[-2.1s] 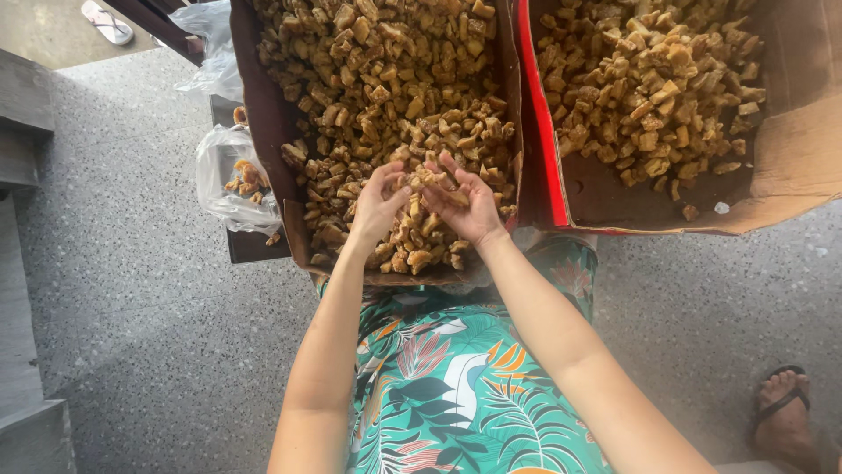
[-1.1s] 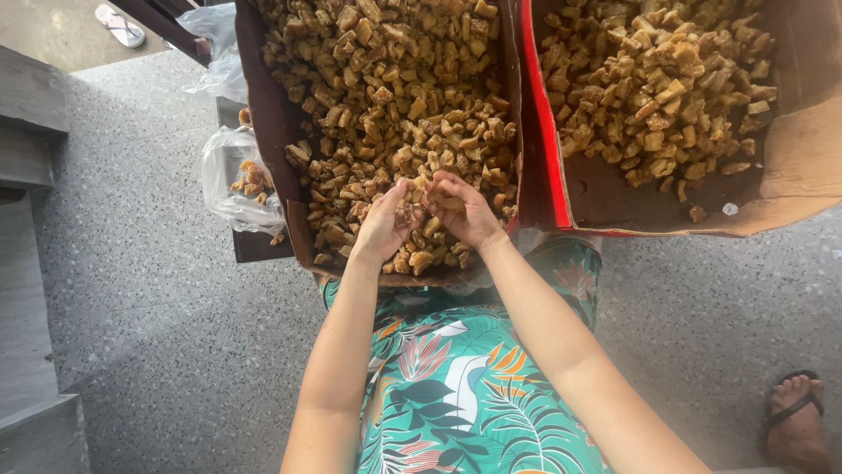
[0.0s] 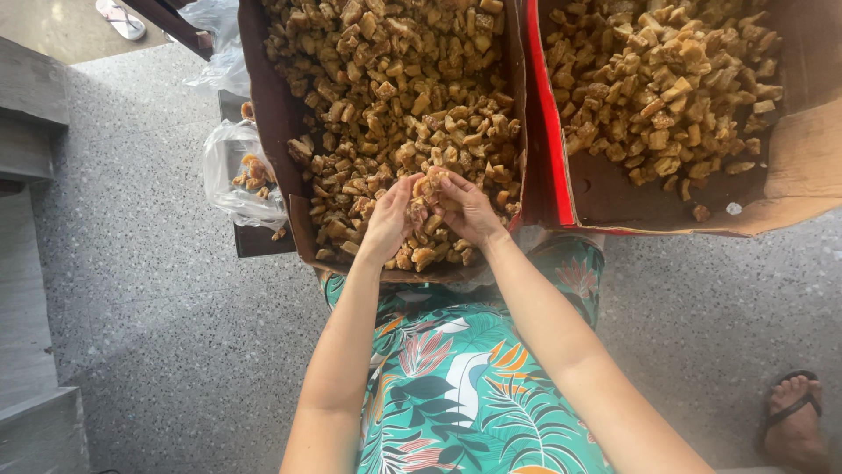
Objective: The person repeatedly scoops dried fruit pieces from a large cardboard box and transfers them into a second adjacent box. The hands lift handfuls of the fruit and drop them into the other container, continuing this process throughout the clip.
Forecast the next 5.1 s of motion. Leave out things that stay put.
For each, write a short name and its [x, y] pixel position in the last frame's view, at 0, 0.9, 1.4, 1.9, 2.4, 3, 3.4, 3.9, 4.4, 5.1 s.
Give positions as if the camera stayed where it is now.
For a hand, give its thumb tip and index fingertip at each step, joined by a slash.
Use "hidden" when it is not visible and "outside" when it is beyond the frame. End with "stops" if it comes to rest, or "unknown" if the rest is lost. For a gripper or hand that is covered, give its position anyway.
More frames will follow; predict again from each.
left hand: [403, 182]/[424, 177] [436, 186]/[425, 174] [419, 181]/[423, 174] [411, 171]/[426, 186] [430, 182]/[426, 183] [410, 175]/[421, 194] [421, 175]/[415, 181] [420, 180]/[424, 181] [428, 187]/[421, 182] [423, 175]/[423, 177]
right hand: [447, 181]/[434, 172] [446, 182]/[437, 182] [442, 184]/[431, 174] [440, 183]/[432, 173] [442, 181]/[435, 188] [444, 178]/[431, 190] [438, 183]/[430, 188] [447, 177]/[436, 185] [456, 171]/[448, 182] [463, 170]/[432, 185]

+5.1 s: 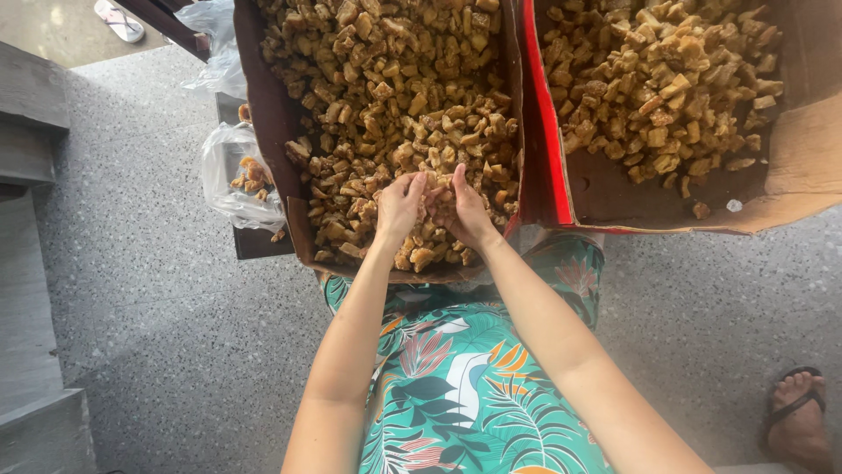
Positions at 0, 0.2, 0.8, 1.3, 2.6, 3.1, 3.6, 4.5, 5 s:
handful of golden dried fruit pieces: [441, 192] [438, 198] [437, 204] [450, 200] [439, 202] [443, 207] [451, 211] [439, 205] [451, 204]
left hand: [423, 174]/[423, 176] [427, 178]/[426, 181] [427, 175]/[428, 183] [414, 172]/[430, 175] [421, 188]/[420, 169] [438, 178]/[434, 184] [445, 178]/[444, 191] [409, 168]/[425, 212] [432, 184]/[434, 185]
right hand: [463, 168]/[432, 184] [449, 171]/[430, 189] [439, 181]/[423, 192] [464, 167]/[448, 200] [443, 179]/[427, 190] [445, 183]/[426, 196] [453, 180]/[442, 204] [443, 181]/[431, 186] [458, 169]/[444, 186]

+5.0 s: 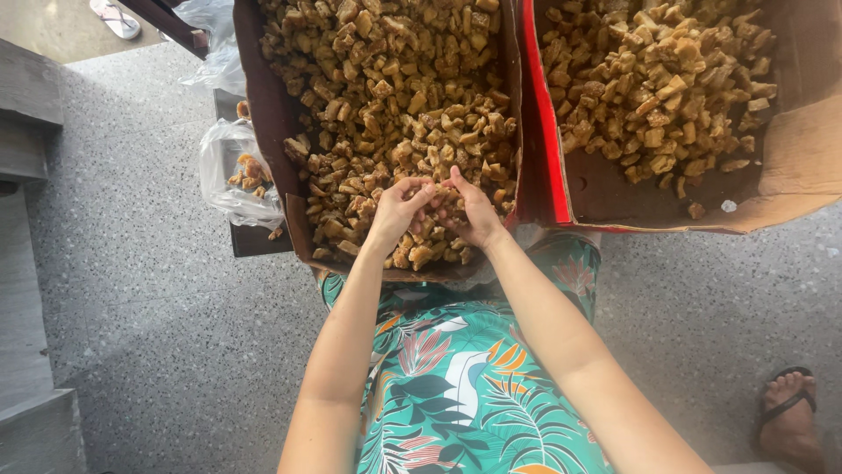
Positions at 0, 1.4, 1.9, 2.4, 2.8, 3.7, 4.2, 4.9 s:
left hand: [430, 185]/[433, 186] [425, 180]/[427, 191] [424, 175]/[434, 192] [415, 180]/[422, 174] [435, 181]/[440, 182] [434, 179]/[433, 191] [411, 171]/[408, 162] [414, 187]/[415, 183]
right hand: [456, 170]/[442, 186] [436, 188]/[426, 205] [442, 182]/[433, 206] [467, 174]/[460, 186] [463, 168]/[454, 204] [444, 182]/[429, 192] [439, 194]/[435, 183] [462, 178]/[444, 168]

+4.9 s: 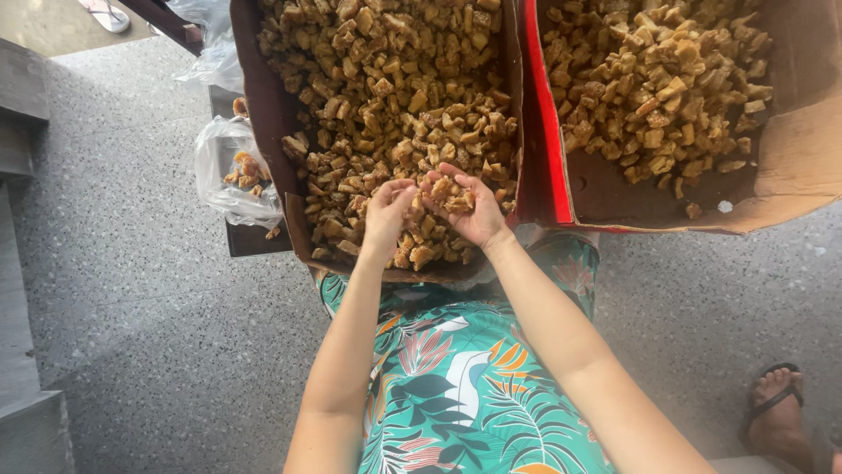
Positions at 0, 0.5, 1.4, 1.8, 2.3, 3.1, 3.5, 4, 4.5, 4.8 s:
handful of golden dried fruit pieces: [451, 196] [445, 201] [441, 202] [446, 206] [449, 208] [455, 191] [463, 186] [535, 180] hidden hidden
left hand: [413, 185]/[414, 182] [425, 194]/[421, 188] [431, 181]/[432, 182] [434, 180]/[442, 184] [438, 179]/[443, 188] [431, 184]/[426, 170] [452, 213]/[450, 179] [437, 155]/[448, 151] [444, 168]/[445, 158] [426, 165]/[436, 188]
right hand: [461, 177]/[443, 167] [453, 174]/[437, 188] [439, 177]/[426, 185] [447, 180]/[438, 200] [456, 177]/[444, 197] [476, 162]/[453, 169] [485, 159]/[462, 164] [561, 135]/[532, 153] [531, 134]/[520, 140] [456, 163]/[451, 181]

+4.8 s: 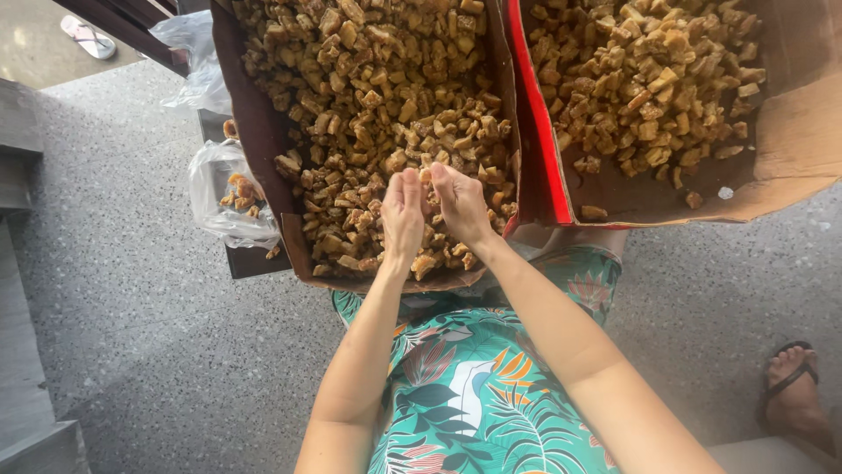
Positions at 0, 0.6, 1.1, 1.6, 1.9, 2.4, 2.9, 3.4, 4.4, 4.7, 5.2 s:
small clump of dried fruit: [425, 176] [432, 182] [437, 187] [437, 188] [437, 199] [440, 199] [435, 200] [430, 187] hidden hidden [441, 199]
left hand: [409, 172]/[421, 193] [426, 179]/[434, 190] [420, 186]/[426, 195] [436, 193]/[434, 176] [438, 207]/[435, 194] [440, 207]/[436, 198] [429, 210]/[435, 191] [418, 189]/[418, 176] [437, 183]/[437, 193] [430, 188]/[433, 198] [438, 196]/[429, 210]
right hand: [437, 167]/[434, 186] [438, 177]/[432, 203] [455, 168]/[438, 210] [447, 171]/[442, 197] [437, 178]/[435, 207] [447, 185]/[439, 196] [442, 176]/[432, 199] [441, 171]/[430, 184] [445, 169]/[441, 198] [444, 181]/[433, 199] [446, 177]/[441, 203]

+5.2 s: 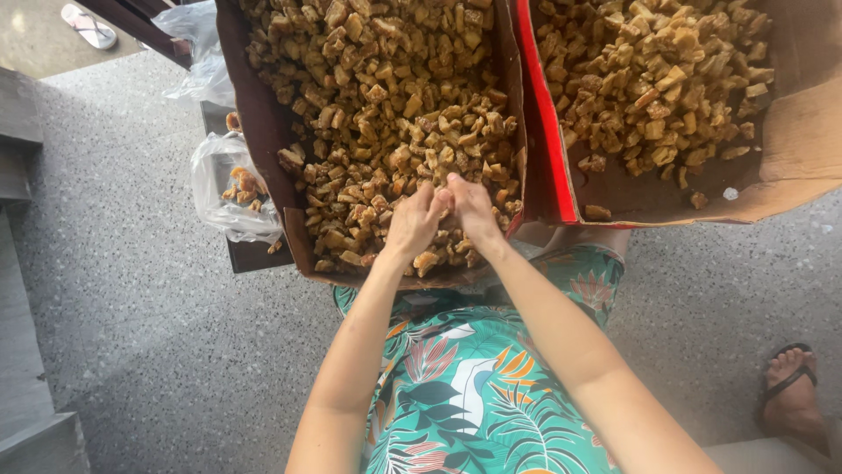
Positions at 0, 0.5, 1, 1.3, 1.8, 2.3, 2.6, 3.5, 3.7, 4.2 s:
handful of golden dried fruit chunks: hidden hidden [414, 172] [472, 174] [470, 189] [455, 190] stops
left hand: [443, 191]/[432, 205] [435, 173]/[428, 137] [407, 176]/[412, 174] [422, 179]/[408, 144] [405, 228]/[402, 195] [431, 195]/[443, 147] [440, 182]/[440, 133] [421, 170]/[413, 162] [441, 182]/[440, 163] [431, 197]/[435, 175]
right hand: [451, 173]/[445, 198] [608, 108]/[651, 70] [475, 165]/[465, 155] [481, 144]/[463, 147] [471, 163]/[462, 154] [486, 151]/[451, 144] [487, 151]/[455, 147] [464, 155]/[450, 155] [490, 152]/[450, 147] [491, 149]/[450, 142]

